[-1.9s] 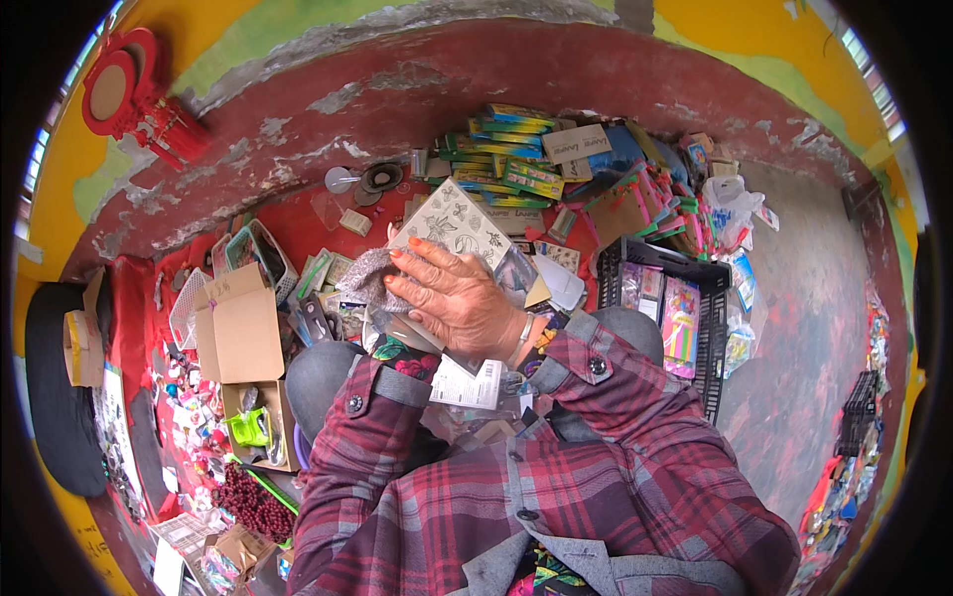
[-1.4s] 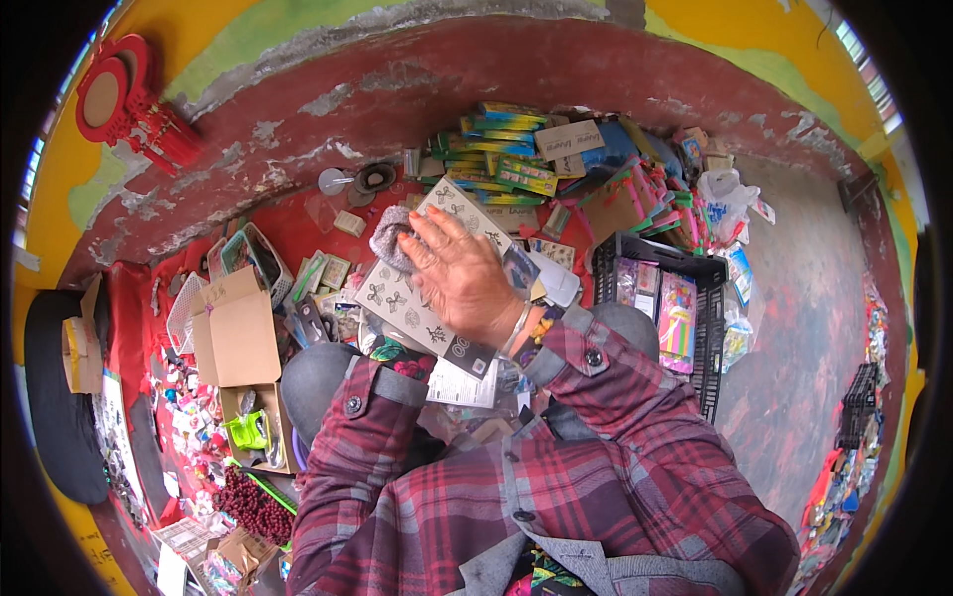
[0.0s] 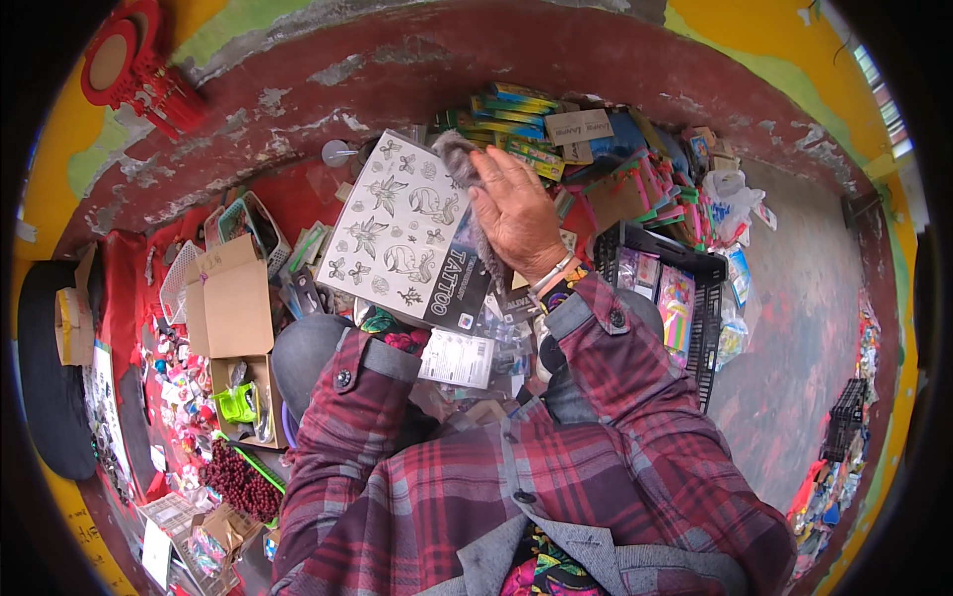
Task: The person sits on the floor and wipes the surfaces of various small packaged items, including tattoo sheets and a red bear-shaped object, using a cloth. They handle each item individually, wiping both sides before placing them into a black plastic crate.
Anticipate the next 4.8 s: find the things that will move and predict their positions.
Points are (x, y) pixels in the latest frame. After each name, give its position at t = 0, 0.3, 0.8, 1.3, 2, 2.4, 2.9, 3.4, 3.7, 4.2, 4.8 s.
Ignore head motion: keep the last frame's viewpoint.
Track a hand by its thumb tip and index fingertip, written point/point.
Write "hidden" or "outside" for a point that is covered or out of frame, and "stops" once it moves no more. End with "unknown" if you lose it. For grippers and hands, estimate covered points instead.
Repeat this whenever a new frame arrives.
packaged tattoo sheet with black back: (412, 234) (405, 233) (373, 235) (473, 210) (425, 214) (440, 229) (498, 259) (469, 248) (464, 273) (446, 249) (430, 249)
gray wiping cloth: (462, 167) (501, 197) (531, 231) (564, 272) (551, 262) (489, 202) (449, 175) (424, 203) (461, 172) (552, 170) (448, 190)
left hand: (385, 228)/(416, 203) (379, 228)/(410, 202) (356, 229)/(384, 203) (341, 202)/(394, 181) (344, 203)/(377, 175) (357, 201)/(419, 171) (420, 220)/(457, 203) (400, 248)/(427, 219) (414, 239)/(440, 216) (401, 224)/(431, 204) (407, 236)/(439, 215)
right hand: (471, 195)/(475, 160) (510, 178)/(509, 157) (440, 294)/(430, 253) (547, 207)/(538, 222) (529, 201)/(521, 210) (521, 184)/(506, 151) (442, 240)/(430, 197) (433, 271)/(409, 227) (452, 225)/(437, 185) (573, 144)/(572, 132) (447, 239)/(433, 206)

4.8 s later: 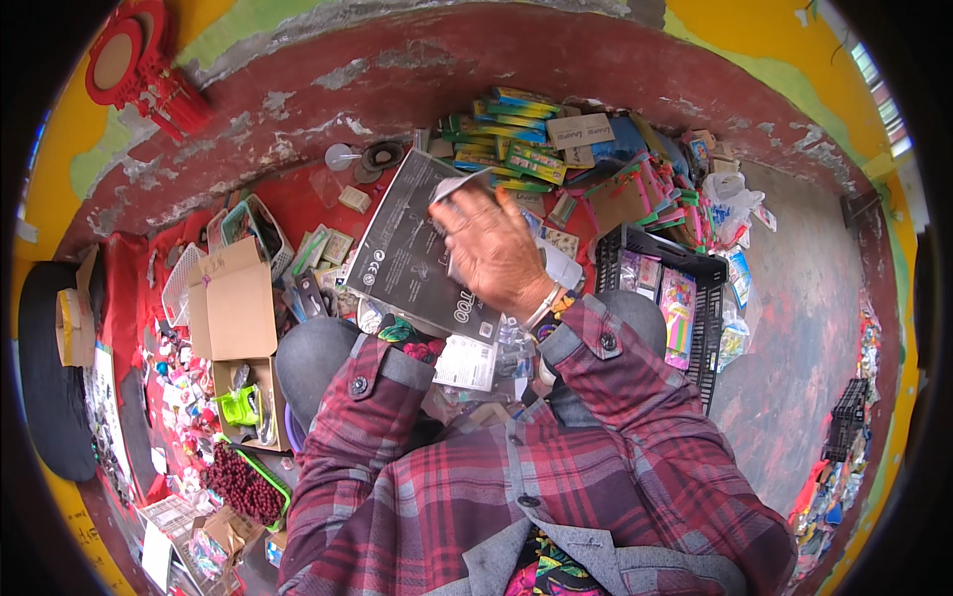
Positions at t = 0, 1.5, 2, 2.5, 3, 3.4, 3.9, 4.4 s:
packaged tattoo sheet with black back: (436, 250) (412, 238) (410, 236) (486, 237) (488, 277) (473, 280) (448, 261) (480, 280)
gray wiping cloth: (456, 191) (531, 213) (511, 236) (540, 233) (503, 243) (520, 263) (543, 252) (500, 253)
left hand: (414, 238)/(445, 217) (388, 213)/(432, 194) (385, 212)/(435, 191) (423, 216)/(417, 182) (473, 251)/(471, 244) (450, 231)/(446, 229) (406, 214)/(400, 205) (474, 265)/(467, 259)
right hand: (455, 239)/(441, 207) (563, 171)/(541, 167) (513, 195)/(491, 180) (529, 210)/(524, 201) (494, 248)/(486, 234) (503, 252)/(497, 243) (519, 243)/(517, 236) (504, 256)/(497, 247)

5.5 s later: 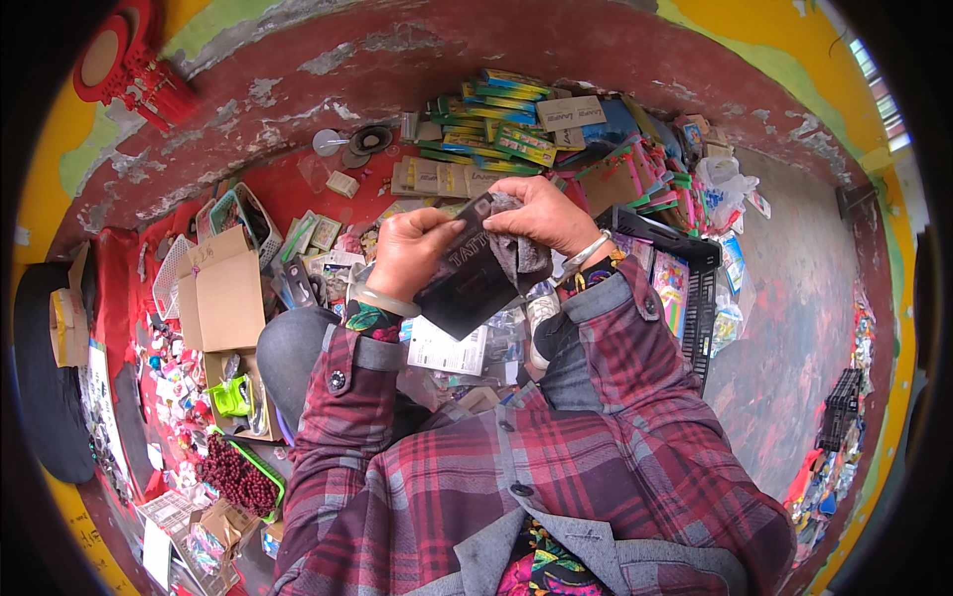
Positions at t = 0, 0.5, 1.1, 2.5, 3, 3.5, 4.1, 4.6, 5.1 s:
packaged tattoo sheet with black back: (476, 271) (450, 237) (470, 254) (433, 175) (464, 191) (623, 176) (631, 331) (610, 330) (606, 331)
gray wiping cloth: (512, 241) (541, 236) (553, 221) hidden hidden (445, 253) (417, 294) (434, 317) (434, 317)
left hand: (457, 226)/(454, 226) (397, 195)/(401, 196) (433, 216)/(447, 214) (334, 186)/(371, 160) (375, 191)/(404, 179) (388, 194)/(442, 188) (386, 238)/(416, 233) (411, 268)/(434, 266) (413, 270)/(433, 269)
right hand: (489, 223)/(484, 212) (516, 217)/(514, 207) (537, 192)/(531, 181) (519, 171)/(507, 166) (458, 223)/(451, 198) (658, 232)/(660, 214) (637, 356)/(641, 347) (594, 361)/(601, 366) (602, 356)/(606, 360)

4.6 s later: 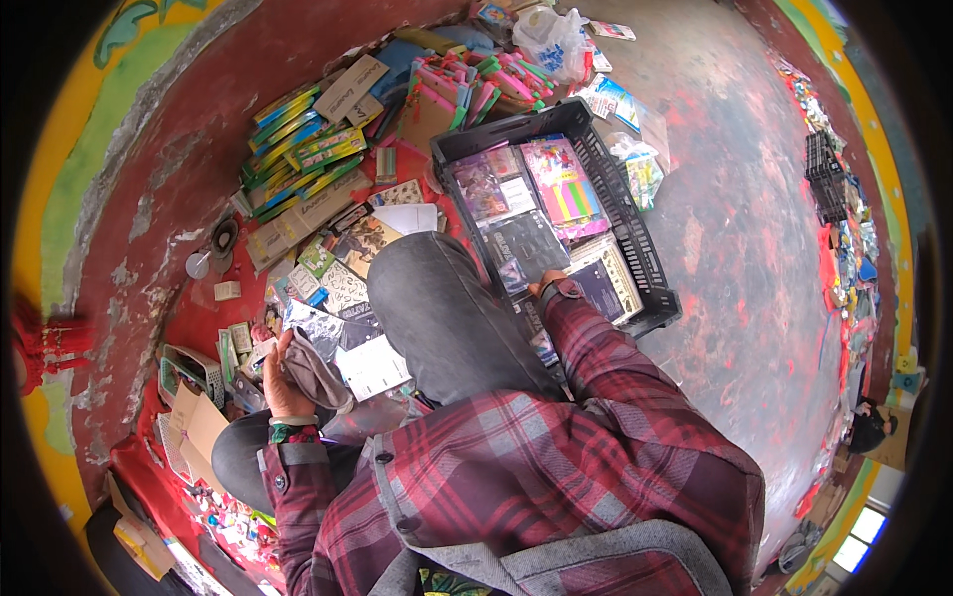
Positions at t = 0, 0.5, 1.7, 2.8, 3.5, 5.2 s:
gray wiping cloth: (316, 372) (318, 371) (324, 370) (327, 369) (328, 367) (307, 248)
left hand: (268, 350)/(289, 331) (273, 348)/(293, 332) (286, 345)/(304, 332) (288, 345)/(306, 331) (288, 344)/(307, 330) (378, 370)/(377, 365)
right hand: (528, 287)/(540, 287) (534, 277)/(543, 277) (558, 232)/(561, 223) (538, 284)/(535, 286) (540, 273)/(535, 277) (303, 219)/(301, 226)

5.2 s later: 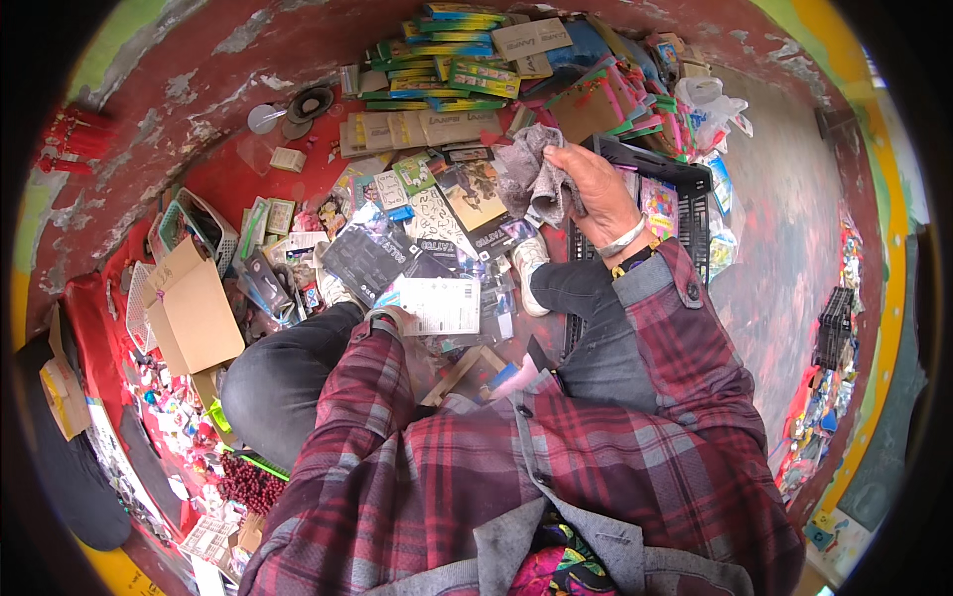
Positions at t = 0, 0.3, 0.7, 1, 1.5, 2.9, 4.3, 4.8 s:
gray wiping cloth: (533, 176) (543, 179) (591, 163) (575, 178) (576, 200) (556, 233) stops
red bear item on white card package: (439, 305) (434, 288) (418, 192) (442, 172) (398, 188) (456, 165) (462, 189) (456, 194)
left hand: (418, 312)/(416, 307) (418, 298)/(419, 290) (362, 247)/(374, 190) (328, 232)/(348, 144) (352, 208)/(349, 142) (404, 182)/(427, 169) (422, 190)/(430, 186) (432, 196)/(431, 203)
right hand: (555, 149)/(535, 150) (571, 139)/(544, 145) (592, 137)/(579, 103) (528, 211)/(503, 180) (504, 237)/(482, 206) (512, 191)/(496, 186) (504, 177)/(503, 187) (487, 185)/(495, 197)

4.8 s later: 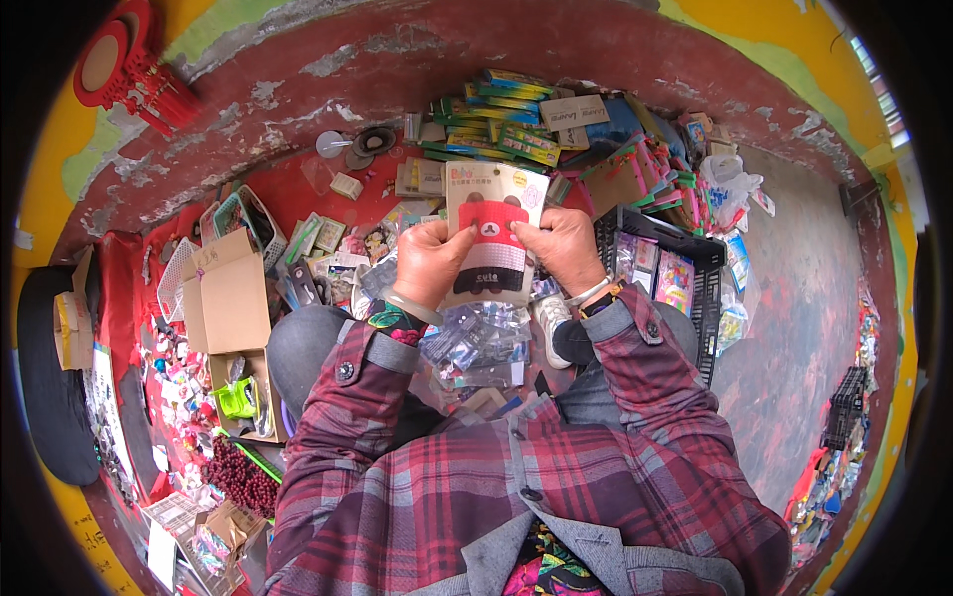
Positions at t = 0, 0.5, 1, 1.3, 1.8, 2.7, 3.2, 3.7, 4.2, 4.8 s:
gray wiping cloth: (562, 265) (561, 268) (561, 268) (557, 269) (501, 219) (501, 215) (536, 195) (461, 205) (452, 202) (458, 239)
red bear item on white card package: (490, 232) (490, 241) (489, 241) (484, 249) (476, 232) (500, 275) (465, 230) (478, 243) (471, 236) (430, 203)
left hand: (470, 229)/(469, 235) (456, 217)/(465, 220) (458, 226)/(466, 224) (447, 227)/(478, 226) (409, 197)/(455, 184) (474, 249)/(496, 233) (435, 242)/(460, 194) (423, 202)/(470, 186) (415, 202)/(468, 185) (361, 189)/(416, 161)
right hand: (516, 226)/(521, 238) (529, 225)/(525, 235) (524, 229)/(525, 236) (522, 222)/(517, 232) (515, 240)/(500, 195) (471, 262)/(446, 227) (553, 173)/(553, 153) (467, 236)/(472, 184) (466, 235)/(462, 187) (449, 286)/(423, 252)

